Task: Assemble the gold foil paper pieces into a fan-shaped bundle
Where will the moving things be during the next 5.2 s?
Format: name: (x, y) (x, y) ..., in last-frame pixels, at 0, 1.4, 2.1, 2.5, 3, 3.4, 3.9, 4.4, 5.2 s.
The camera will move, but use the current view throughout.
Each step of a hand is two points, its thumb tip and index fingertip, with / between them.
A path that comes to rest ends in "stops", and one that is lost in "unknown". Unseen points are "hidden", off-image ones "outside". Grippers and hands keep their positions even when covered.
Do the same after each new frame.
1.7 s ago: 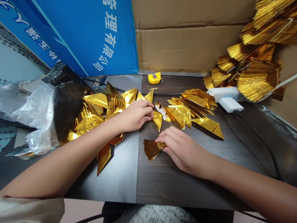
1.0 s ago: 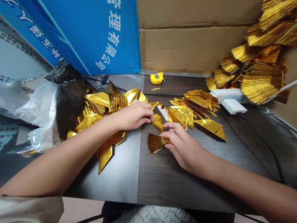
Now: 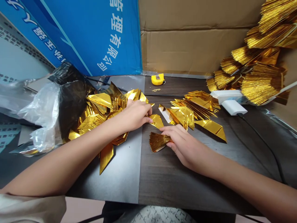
folded gold foil piece with white inside: (165, 114) (165, 114) (165, 114) (165, 114) (165, 114) (165, 114) (165, 118) (161, 109) (159, 122)
left hand: (151, 121)/(149, 116) (157, 132)/(161, 136) (155, 133)/(157, 139) (155, 132)/(158, 136) (156, 135)/(157, 135) (158, 115)/(167, 110) (159, 110)/(163, 113) (156, 110)/(155, 109) (160, 138)/(160, 119)
right hand: (169, 142)/(162, 140) (169, 142)/(161, 138) (169, 141)/(158, 132) (169, 142)/(158, 133) (169, 142)/(161, 138) (169, 141)/(163, 140) (169, 143)/(161, 140) (173, 142)/(165, 139) (173, 139)/(166, 134)

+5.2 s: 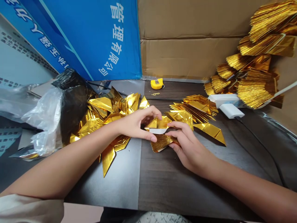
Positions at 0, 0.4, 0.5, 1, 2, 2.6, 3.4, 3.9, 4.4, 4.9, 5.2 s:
fan-shaped gold foil bundle: (161, 142) (163, 138) (163, 138) (164, 134) (159, 145) (158, 144) (156, 150) (159, 147) (160, 145) stops
folded gold foil piece with white inside: (158, 126) (163, 126) (163, 125) (167, 115) (162, 135) hidden hidden hidden hidden hidden hidden
folded gold foil piece: (165, 120) (165, 120) (165, 120) (165, 120) (165, 120) (165, 120) (167, 124) (166, 124) (166, 129) hidden hidden
left hand: (159, 141)/(159, 123) (159, 128)/(154, 122) (159, 124)/(153, 120) (160, 116)/(156, 113) (159, 135)/(162, 138) (158, 136)/(159, 139) (161, 125)/(157, 123) (159, 125)/(156, 121) (162, 130)/(161, 131) (158, 131)/(165, 139) (158, 132)/(162, 139)
right hand: (172, 142)/(165, 137) (175, 137)/(170, 133) (176, 137)/(170, 132) (176, 136)/(171, 131) (169, 143)/(161, 140) (168, 145)/(158, 126) (166, 150)/(160, 145) (168, 147)/(164, 144) (169, 146)/(164, 142) (171, 144)/(164, 141) (170, 144)/(161, 136)

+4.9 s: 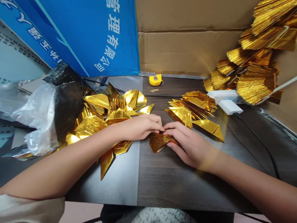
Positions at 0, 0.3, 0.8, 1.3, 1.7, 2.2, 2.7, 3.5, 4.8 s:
fan-shaped gold foil bundle: (159, 142) (160, 140) (159, 140) (159, 141) (158, 142) (158, 141) (159, 142) (160, 151) (157, 147)
left hand: (156, 129)/(164, 136) (157, 130)/(161, 136) (158, 132)/(159, 134) (158, 133)/(159, 134) (158, 135)/(158, 136) (166, 114)/(166, 110) (169, 43)/(173, 47) outside (137, 151)/(132, 149)
right hand: (169, 141)/(162, 138) (169, 141)/(160, 133) (168, 140)/(157, 127) (168, 142)/(158, 124) (168, 142)/(156, 126) (168, 141)/(158, 129) (169, 141)/(157, 133) (169, 148)/(155, 136) (171, 144)/(152, 143)

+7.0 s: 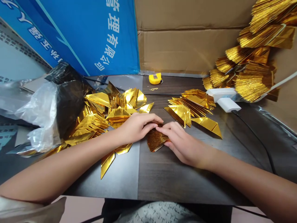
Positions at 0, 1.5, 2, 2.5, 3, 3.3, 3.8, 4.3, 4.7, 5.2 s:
small stack of folded gold foil: (179, 114) (179, 114) (179, 114) (179, 114) (179, 114) (179, 114) (179, 114) (183, 116) (184, 114) (160, 115)
left hand: (157, 125)/(163, 124) (156, 131)/(161, 130) (155, 132)/(157, 133) (153, 138)/(156, 136) (153, 138)/(154, 136) (153, 137)/(153, 137) (160, 116)/(164, 112) (175, 116)/(177, 107) (176, 113)/(174, 109) (153, 116)/(151, 116)
right hand: (167, 141)/(154, 129) (167, 139)/(155, 133) (166, 140)/(153, 128) (167, 139)/(154, 126) (166, 140)/(154, 122) (166, 140)/(151, 128) (166, 140)/(152, 129) (167, 140)/(156, 129) (168, 140)/(156, 130) (169, 141)/(159, 138)

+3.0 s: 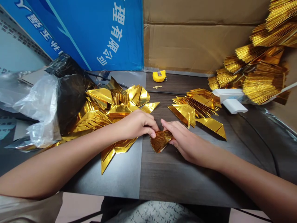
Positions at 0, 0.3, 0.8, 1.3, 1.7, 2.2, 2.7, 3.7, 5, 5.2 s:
small stack of folded gold foil: (184, 114) (184, 114) (184, 114) (188, 116) (190, 114) (166, 114) (161, 118) (160, 122) (160, 123) (159, 124)
left hand: (156, 136)/(158, 135) (156, 136)/(156, 135) (165, 114)/(169, 111) (179, 115)/(181, 106) (181, 113)/(179, 108) (158, 114)/(155, 114) (149, 115)/(148, 118) (153, 123)/(157, 117) (152, 121)/(152, 120) (153, 122)/(155, 121)
right hand: (170, 139)/(158, 121) (169, 139)/(155, 127) (170, 140)/(156, 128) (172, 140)/(160, 128) (172, 140)/(160, 129) (173, 141)/(163, 137) (173, 139)/(163, 134) (173, 138)/(162, 131) stops

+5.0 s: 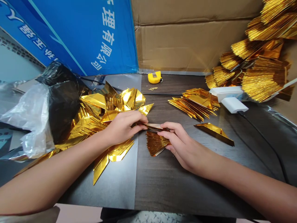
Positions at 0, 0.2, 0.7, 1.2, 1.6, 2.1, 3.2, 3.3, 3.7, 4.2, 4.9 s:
left hand: (146, 125)/(146, 125) (147, 126)/(149, 126) (152, 128)/(157, 127) (149, 132)/(160, 123) (150, 129)/(152, 134) (148, 128)/(151, 133) (145, 127)/(146, 131) (145, 127)/(146, 131) (145, 128)/(145, 131) (145, 131)/(148, 132) (147, 134)/(147, 133)
right hand: (169, 144)/(157, 135) (169, 144)/(156, 136) (167, 143)/(155, 137) (165, 143)/(151, 129) (164, 143)/(150, 132) (165, 143)/(151, 127) (164, 143)/(151, 126) stops

